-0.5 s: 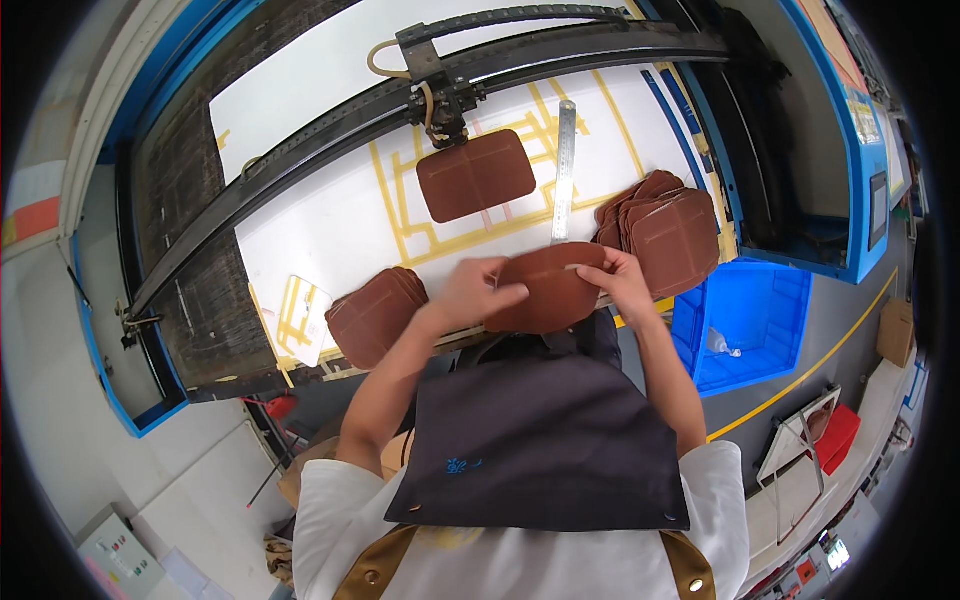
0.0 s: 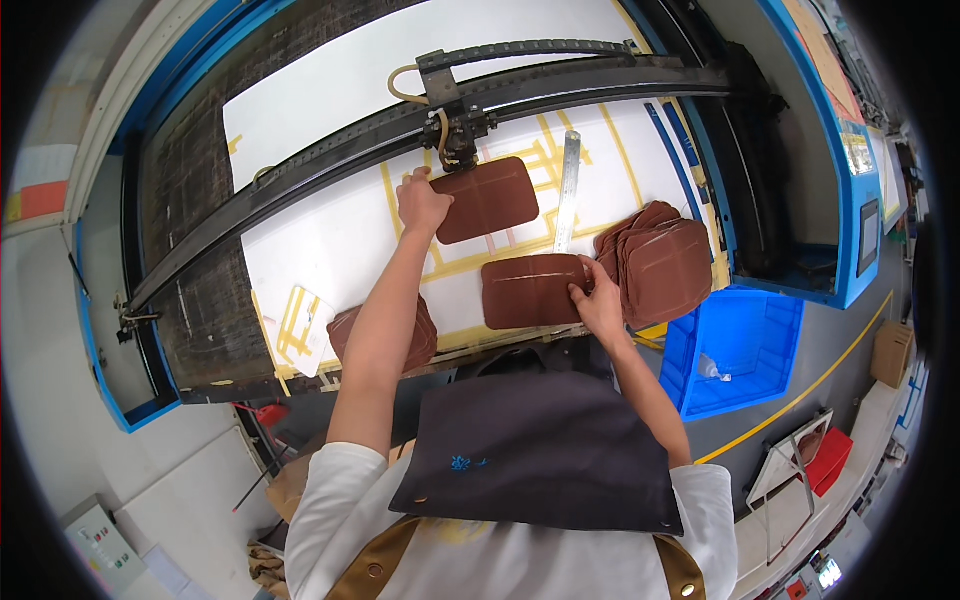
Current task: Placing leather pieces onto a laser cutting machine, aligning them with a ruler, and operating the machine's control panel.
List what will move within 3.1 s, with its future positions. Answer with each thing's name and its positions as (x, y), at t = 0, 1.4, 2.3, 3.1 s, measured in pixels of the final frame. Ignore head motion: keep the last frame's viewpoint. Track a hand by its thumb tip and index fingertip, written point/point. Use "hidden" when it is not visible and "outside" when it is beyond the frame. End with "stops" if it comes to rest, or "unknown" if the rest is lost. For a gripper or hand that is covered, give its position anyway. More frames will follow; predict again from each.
brown leather piece: (534, 291) (540, 291) (515, 313) hidden
brown leather piece with slit: (485, 199) (363, 342) (354, 351) (404, 354)
left hand: (449, 197)/(425, 169) (342, 345)/(347, 333) (330, 331)/(337, 299) (346, 298)/(354, 261)
right hand: (574, 286)/(583, 258) (576, 286)/(571, 277) (459, 399)/(422, 378) (503, 361)/(483, 304)

